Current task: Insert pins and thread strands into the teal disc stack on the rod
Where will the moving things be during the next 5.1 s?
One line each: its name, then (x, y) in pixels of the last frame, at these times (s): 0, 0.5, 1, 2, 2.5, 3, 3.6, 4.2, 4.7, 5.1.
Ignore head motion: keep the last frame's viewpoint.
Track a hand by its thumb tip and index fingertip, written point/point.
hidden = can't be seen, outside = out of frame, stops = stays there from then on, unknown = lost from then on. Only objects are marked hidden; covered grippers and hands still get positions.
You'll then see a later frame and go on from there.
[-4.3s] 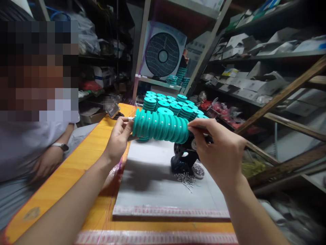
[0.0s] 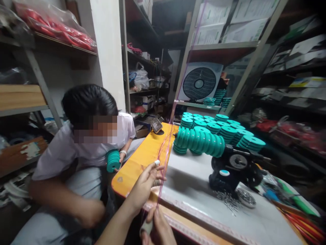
bunch of purple thread strands: (164, 170) (164, 178) (174, 203) (181, 179) (182, 182) stops
left hand: (157, 168)/(159, 162) (164, 183)/(163, 197) (179, 222)/outside (184, 183)/(180, 193) (183, 183)/(180, 192) (183, 184)/(180, 193) (185, 185)/(182, 193) (182, 183)/(180, 187) (186, 187)/(181, 194) (185, 186)/(181, 194)

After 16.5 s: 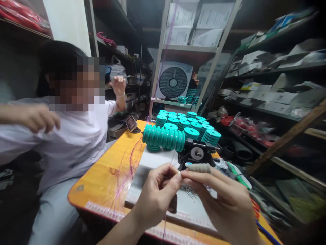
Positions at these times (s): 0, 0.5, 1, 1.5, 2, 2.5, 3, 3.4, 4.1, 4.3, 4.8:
bunch of purple thread strands: (178, 171) (177, 159) (176, 151) (173, 152) (163, 169) (170, 176) (164, 173) (170, 176) (171, 175) (173, 172) (169, 150)
right hand: (193, 176)/(184, 173) (192, 144)/(177, 130) (186, 147)/(178, 131) (178, 144)/(175, 129) (173, 166)/(168, 164) (173, 173)/(171, 178) (177, 174)/(171, 169) (182, 178)/(177, 182) (182, 183)/(172, 181) (184, 178)/(175, 178) (182, 148)/(173, 129)

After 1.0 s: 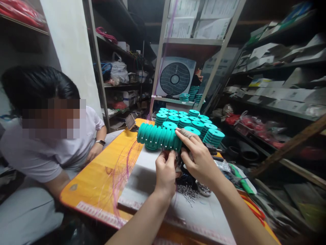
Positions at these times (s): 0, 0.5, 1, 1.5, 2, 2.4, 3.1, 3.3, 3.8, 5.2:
bunch of purple thread strands: (172, 152) (169, 153) (156, 172) (161, 181) (155, 177) (162, 180) (162, 180) (164, 177) (165, 151) (154, 186)
left hand: (177, 149)/(175, 153) (175, 148)/(173, 155) (161, 174)/(167, 186) (169, 183)/(175, 203) (162, 180)/(164, 200) (164, 182)/(166, 194) (165, 182)/(162, 192) (166, 179)/(165, 191) (170, 147)/(169, 155) (160, 186)/(162, 210)
right hand: (183, 148)/(174, 130) (175, 144)/(172, 128) (165, 169)/(161, 167) (163, 178)/(161, 183) (168, 180)/(162, 174) (174, 184)/(168, 188) (173, 190)/(162, 187) (176, 184)/(166, 184) (179, 149)/(170, 128) (157, 185)/(153, 187)

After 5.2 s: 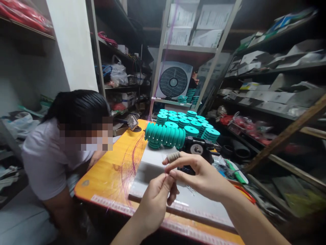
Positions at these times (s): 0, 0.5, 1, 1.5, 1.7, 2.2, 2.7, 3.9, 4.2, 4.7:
bunch of purple thread strands: (167, 173) (169, 177) (171, 176) (172, 175) (172, 176) (168, 170) (166, 165) (168, 157) (166, 147) (166, 148)
left hand: (172, 173)/(174, 192) (177, 179)/(182, 199) (177, 179)/(182, 196) (174, 178)/(174, 190) (178, 182)/(175, 191) (172, 171)/(169, 183) (169, 166)/(168, 176) (171, 157)/(172, 165) (171, 144)/(168, 150) (171, 145)/(168, 148)
right hand: (171, 171)/(166, 174) (177, 178)/(171, 178) (177, 176)/(173, 176) (179, 179)/(178, 178) (178, 181)/(178, 180) (180, 178)/(170, 174) (177, 171)/(166, 165) (178, 157)/(171, 154) (180, 141)/(173, 125) (171, 142)/(171, 125)

